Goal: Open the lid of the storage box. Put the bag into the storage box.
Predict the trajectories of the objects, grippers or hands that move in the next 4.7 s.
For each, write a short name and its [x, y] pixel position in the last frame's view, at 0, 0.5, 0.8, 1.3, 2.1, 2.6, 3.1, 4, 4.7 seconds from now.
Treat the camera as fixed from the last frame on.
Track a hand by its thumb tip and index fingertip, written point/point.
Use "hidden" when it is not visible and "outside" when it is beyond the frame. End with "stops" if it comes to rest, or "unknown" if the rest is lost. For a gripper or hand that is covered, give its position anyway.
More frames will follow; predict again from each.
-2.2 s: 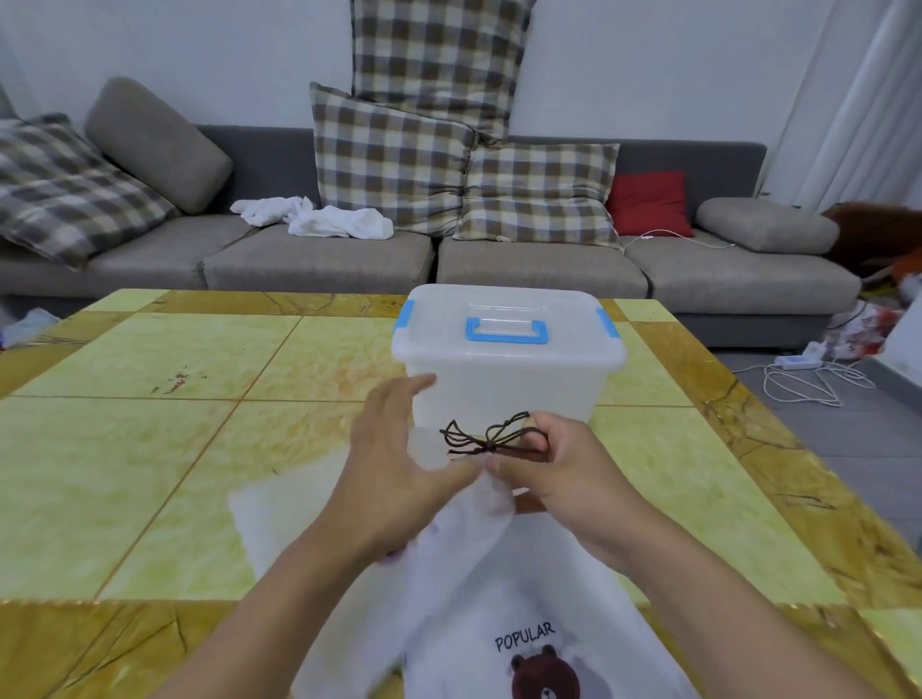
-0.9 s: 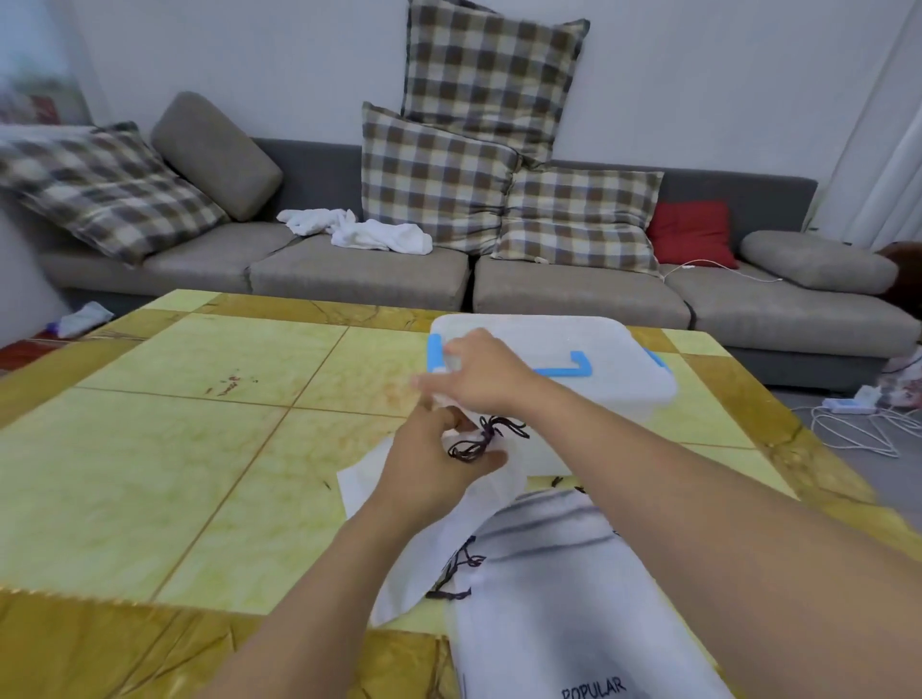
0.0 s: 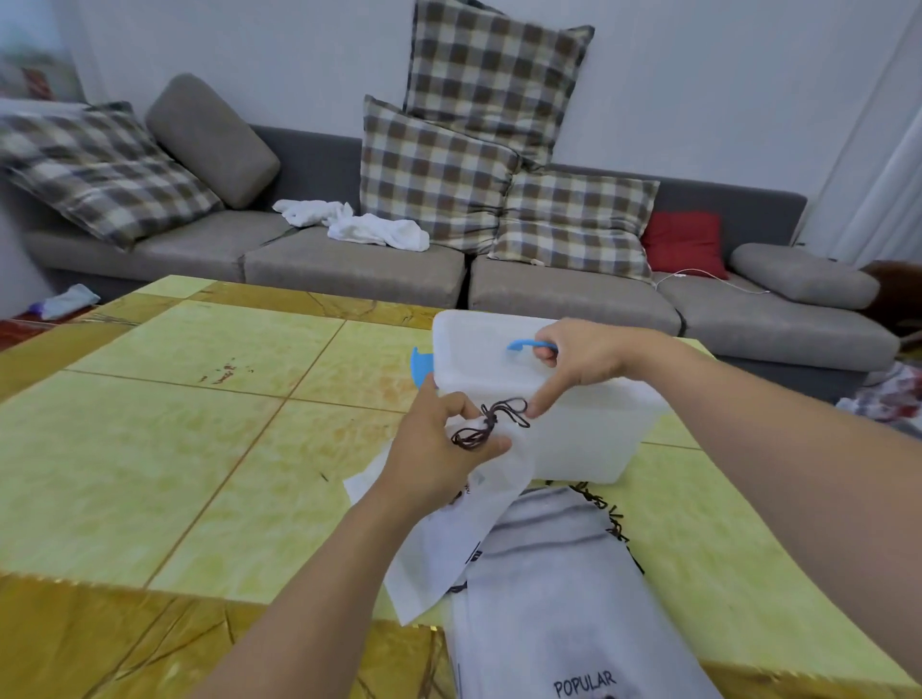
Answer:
translucent storage box with blue latches: [565, 428] [565, 428] [565, 428] [565, 428] [399, 426] [309, 438] [229, 466] [266, 466] [266, 466]
translucent lid with blue handle: [547, 350] [637, 269] [838, 424] [861, 597] stops
white drawstring bag with tied bow: [439, 516] [430, 515] [426, 517] [429, 530] [445, 327] [344, 439] [306, 426] stops
white drawstring bag with bear print: [573, 641] [573, 641] [573, 641] [573, 641] [573, 641] [573, 641] [573, 641] [520, 680] [529, 620]
stack of white drawstring bags: [545, 540] [545, 540] [545, 540] [545, 540] [545, 540] [545, 540] [545, 540] [585, 674] [566, 505]
left hand: [509, 440]/[474, 434] [487, 441]/[457, 434] [497, 445]/[473, 436] [515, 471]/[494, 458] [362, 434]/[339, 409] [276, 495]/[281, 491] [262, 479]/[267, 465] [449, 587]/[438, 558] [453, 491]/[407, 448]
right hand: [524, 417]/[555, 361] [587, 239]/[624, 268] [767, 347]/[809, 387] [641, 423]/[688, 454] [569, 281]/[568, 289] [425, 414]/[430, 421] [434, 378]/[416, 354] [515, 574]/[535, 527] [537, 510]/[539, 479]

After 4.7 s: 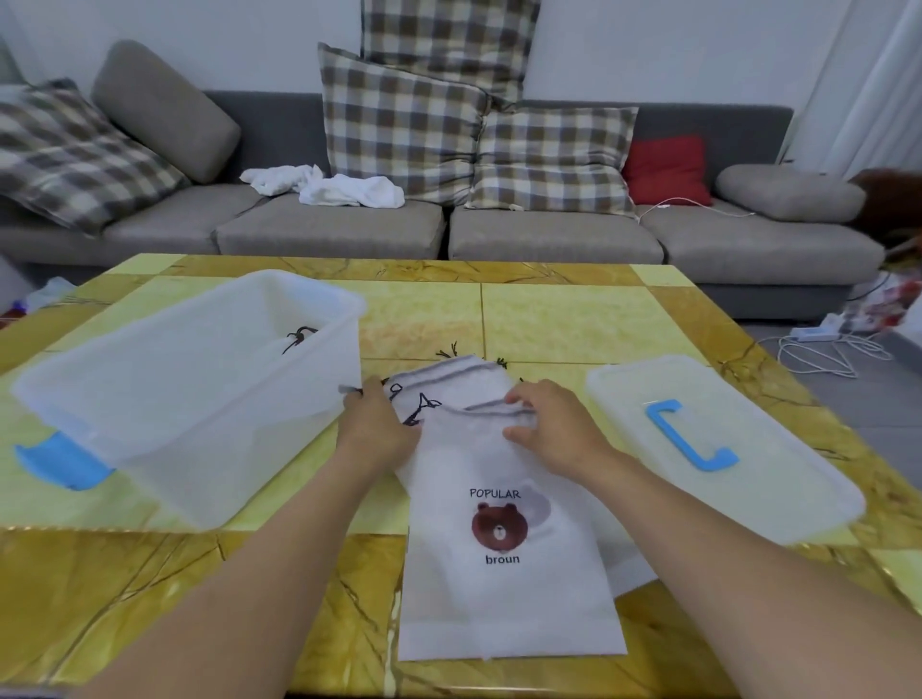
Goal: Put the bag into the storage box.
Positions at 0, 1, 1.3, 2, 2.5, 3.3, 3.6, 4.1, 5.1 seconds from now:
white drawstring bag with bear print: [501, 526] [521, 511] [518, 535] [519, 497] [494, 511] [516, 428] [516, 445] [521, 466] [482, 482]
left hand: [422, 420]/[378, 387] [384, 366]/[407, 379] [403, 457]/[393, 426] [373, 382]/[379, 391] [346, 382]/[351, 401] [306, 320]/[300, 315] [372, 296]/[387, 300] [508, 378]/[522, 379] [484, 371]/[485, 354]
right hand: [505, 431]/[507, 404] [547, 367]/[555, 392] [561, 416]/[575, 435] [563, 387]/[576, 409] [592, 389]/[592, 415] [709, 357]/[737, 350] [623, 301]/[634, 323] [504, 360]/[462, 338] [472, 407]/[478, 405]

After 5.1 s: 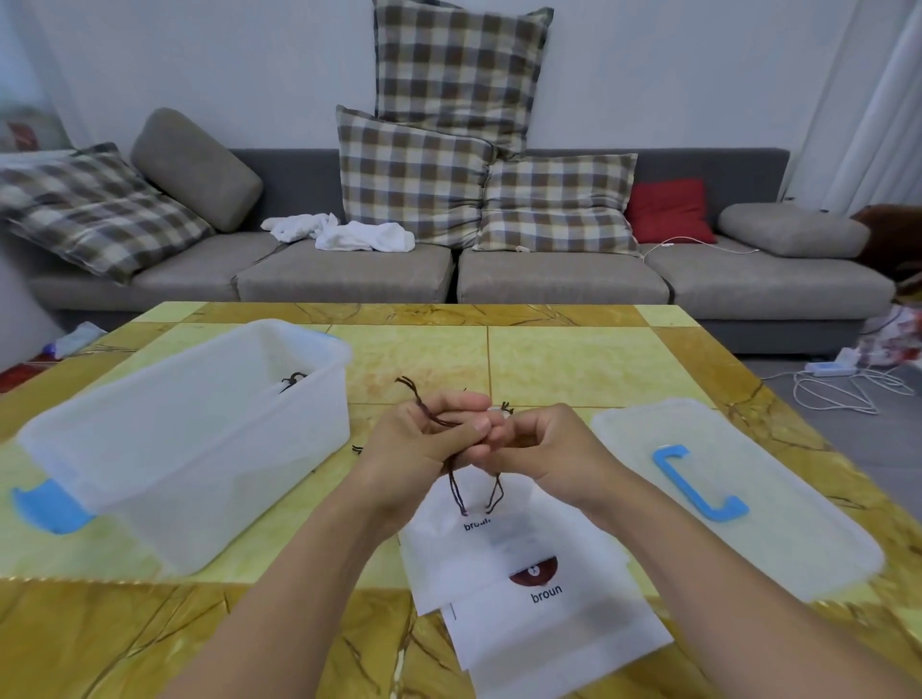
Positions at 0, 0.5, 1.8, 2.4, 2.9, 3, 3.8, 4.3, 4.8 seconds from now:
white drawstring bag with bear print: [483, 536] [487, 551] [492, 560] [493, 500] [490, 536] [491, 535] [455, 547] [477, 601] [505, 603]
left hand: [484, 424]/[485, 406] [452, 417]/[464, 394] [473, 441]/[509, 413] [322, 364]/[350, 358] [471, 493]/[438, 493] [465, 478]/[440, 483] [459, 396]/[469, 451] [486, 426]/[481, 483] [489, 427]/[511, 458]
right hand: [473, 459]/[479, 457] [493, 402]/[482, 408] [486, 417]/[496, 437] [610, 375]/[608, 383] [503, 501]/[526, 487] [507, 498]/[529, 487] [510, 420]/[537, 467] [487, 448]/[471, 425] [510, 401]/[515, 418]

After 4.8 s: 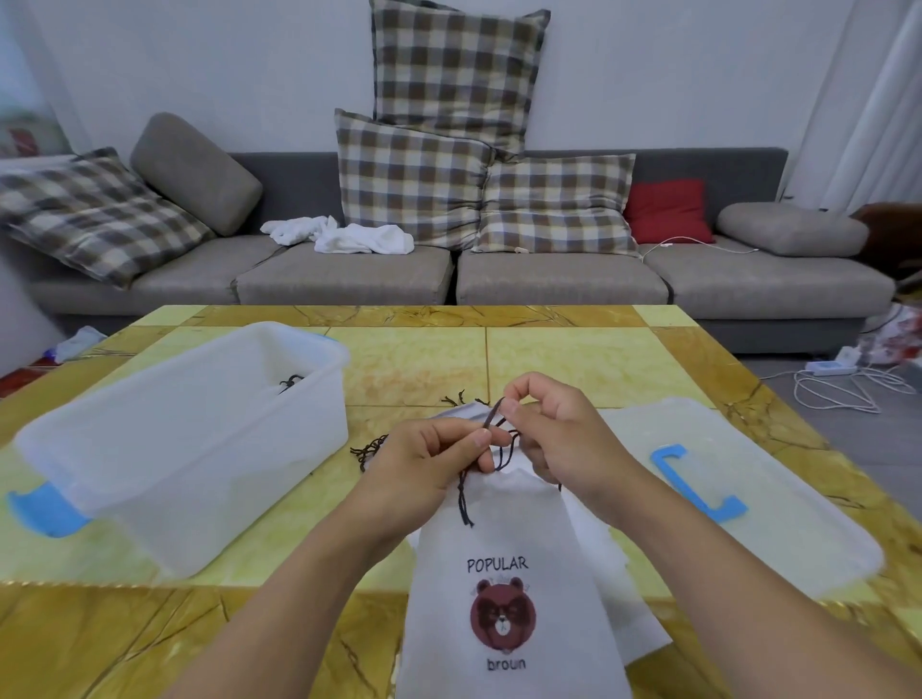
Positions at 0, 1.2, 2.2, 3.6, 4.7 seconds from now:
white drawstring bag with bear print: [503, 605] [488, 604] [512, 592] [493, 584] [478, 565]
left hand: [485, 428]/[507, 459] [503, 458]/[507, 443] [441, 396]/[471, 447] [461, 413]/[480, 420] [470, 419]/[480, 413]
right hand: [507, 402]/[511, 419] [525, 425]/[511, 408] [482, 430]/[488, 454] [497, 434]/[478, 430] [470, 443]/[479, 445]

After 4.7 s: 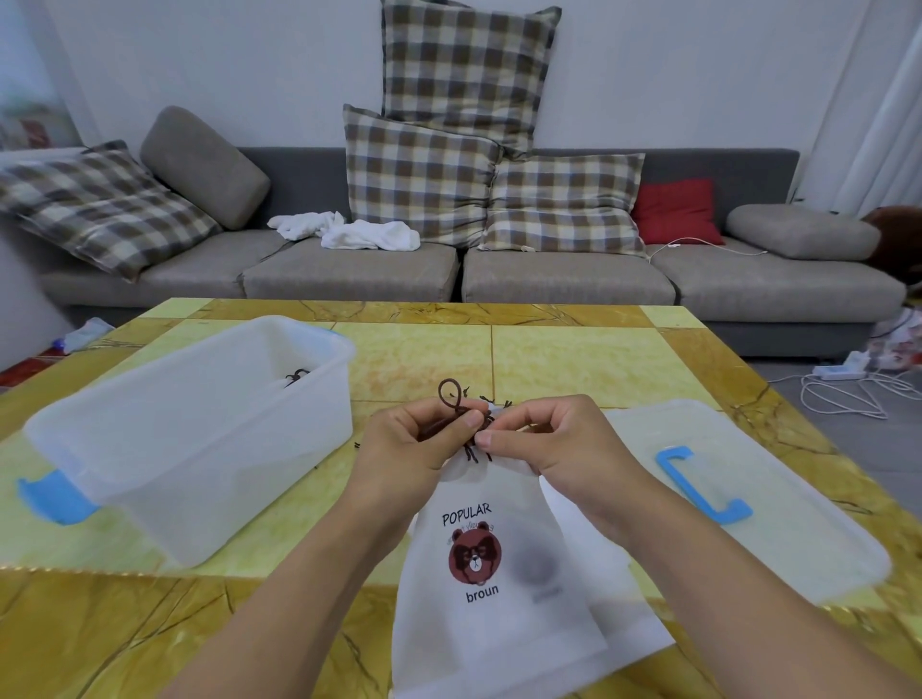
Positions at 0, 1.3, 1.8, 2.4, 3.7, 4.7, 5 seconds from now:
white drawstring bag with bear print: [483, 562] [401, 582] [449, 585] [485, 573] [502, 559] [483, 617] [529, 592]
left hand: [476, 416]/[487, 410] [467, 422]/[477, 414] [469, 429]/[476, 430] [473, 415]/[483, 424] [476, 420]/[486, 409] [482, 425]/[496, 413] [482, 434]/[498, 424]
right hand: [476, 440]/[485, 442] [468, 439]/[455, 416] [491, 443]/[478, 454] [472, 443]/[471, 429] [479, 434]/[489, 440] [508, 434]/[497, 449] [509, 386]/[528, 429]

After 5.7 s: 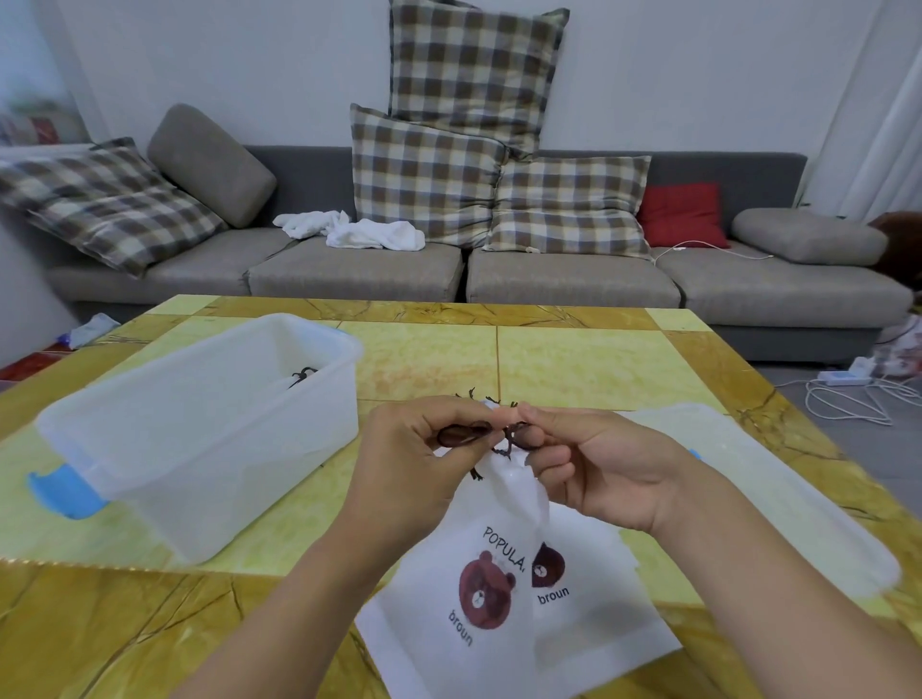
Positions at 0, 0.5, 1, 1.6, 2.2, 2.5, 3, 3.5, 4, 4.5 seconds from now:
white drawstring bag with bear print: [480, 588] [493, 588] [495, 601] [480, 615] [504, 600] [510, 583] [502, 594] [495, 590] [492, 583] [500, 579]
left hand: [493, 433]/[510, 413] [503, 435]/[494, 411] [495, 477]/[484, 442] [474, 445]/[486, 431] [482, 449]/[487, 447] [483, 441]/[511, 454] [470, 434]/[471, 453] [445, 429]/[441, 437] [482, 432]/[495, 405] [481, 430]/[498, 429]
right hand: [516, 411]/[487, 418] [503, 438]/[507, 455] [492, 479]/[511, 496] [486, 429]/[473, 455] [490, 441]/[505, 470] [495, 430]/[513, 458] [501, 426]/[516, 458] [491, 428]/[507, 461] [494, 424]/[489, 455] [494, 418]/[495, 450]

